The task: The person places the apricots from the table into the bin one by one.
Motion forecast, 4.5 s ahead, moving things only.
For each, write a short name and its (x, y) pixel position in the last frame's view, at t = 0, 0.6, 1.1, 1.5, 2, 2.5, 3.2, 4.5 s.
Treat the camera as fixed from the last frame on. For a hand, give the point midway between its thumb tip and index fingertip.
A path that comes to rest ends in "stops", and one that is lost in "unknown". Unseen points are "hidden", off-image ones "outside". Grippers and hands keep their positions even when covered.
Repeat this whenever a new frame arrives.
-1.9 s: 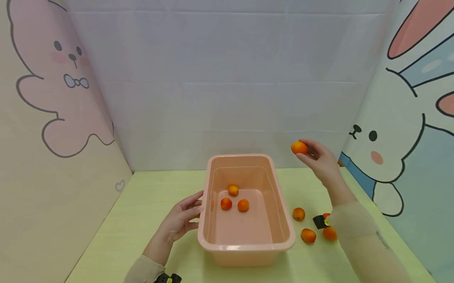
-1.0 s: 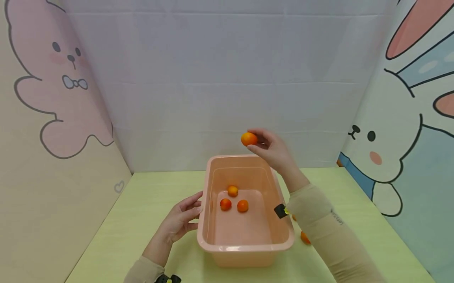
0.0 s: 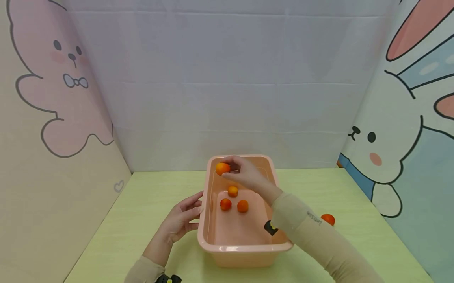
orange apricot: (223, 168) (218, 202) (221, 216) (237, 218) stops
right hand: (220, 170) (217, 203) (219, 218) unknown

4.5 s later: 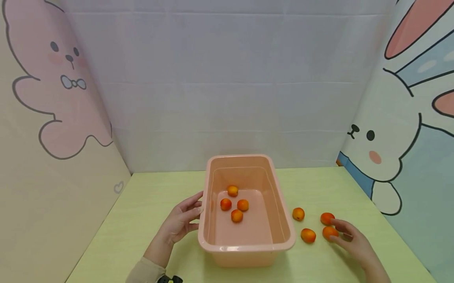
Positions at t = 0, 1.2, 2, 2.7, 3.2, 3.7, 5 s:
orange apricot: (330, 233) (333, 230) (306, 175) (261, 144) (234, 154) (229, 164) (244, 236)
right hand: (328, 228) (331, 228) (305, 174) (259, 143) (231, 154) (226, 165) (219, 188)

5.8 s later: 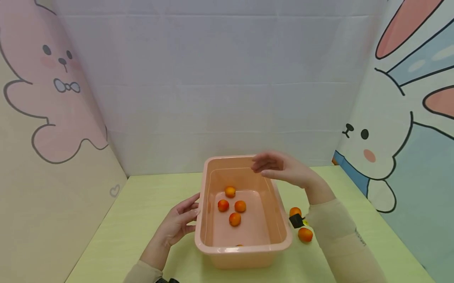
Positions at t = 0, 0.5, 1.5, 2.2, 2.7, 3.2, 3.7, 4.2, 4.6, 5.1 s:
red-orange apricot: (324, 218) (324, 218) (324, 218) (324, 218) (325, 218) (325, 211) (315, 190) (290, 164) (261, 150) (228, 160)
right hand: (256, 168) (281, 180) (322, 202) (323, 208) (322, 214) (322, 211) (312, 189) (288, 164) (260, 150) (227, 161)

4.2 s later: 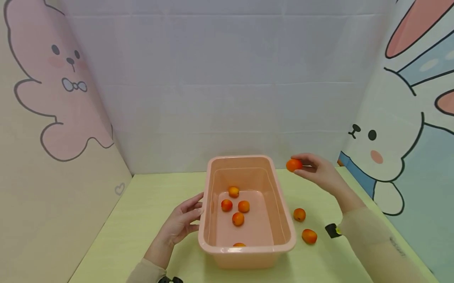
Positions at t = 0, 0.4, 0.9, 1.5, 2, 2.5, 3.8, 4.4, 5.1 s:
red-orange apricot: (294, 165) (265, 150) (231, 160) (220, 176) (219, 200) (228, 232) stops
right hand: (292, 165) (264, 150) (230, 161) (218, 177) (217, 201) (216, 198) (280, 174) (305, 201) (310, 220)

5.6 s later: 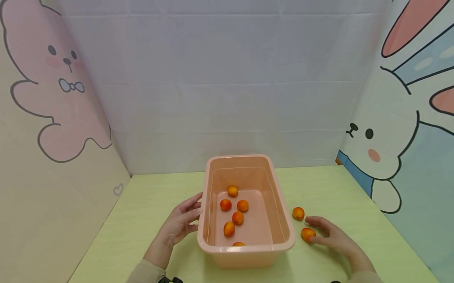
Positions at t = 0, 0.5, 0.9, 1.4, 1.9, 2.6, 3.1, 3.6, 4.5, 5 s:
orange apricot: (308, 234) (309, 234) (310, 228) (307, 199) (299, 158) (246, 146) (224, 161) (221, 171) (221, 190) (221, 225)
right hand: (306, 228) (305, 232) (307, 226) (306, 199) (298, 159) (246, 147) (223, 161) (220, 172) (219, 190) (219, 178)

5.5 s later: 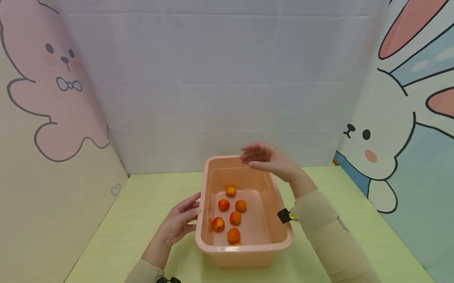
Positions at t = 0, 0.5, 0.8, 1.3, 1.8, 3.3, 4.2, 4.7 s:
yellow-orange apricot: (295, 214) (295, 214) (295, 214) (295, 214) (295, 214) (300, 201) (247, 141) (227, 161)
right hand: (243, 158) (275, 170) (285, 178) (297, 192) (298, 201) (297, 198) (246, 141) (225, 161)

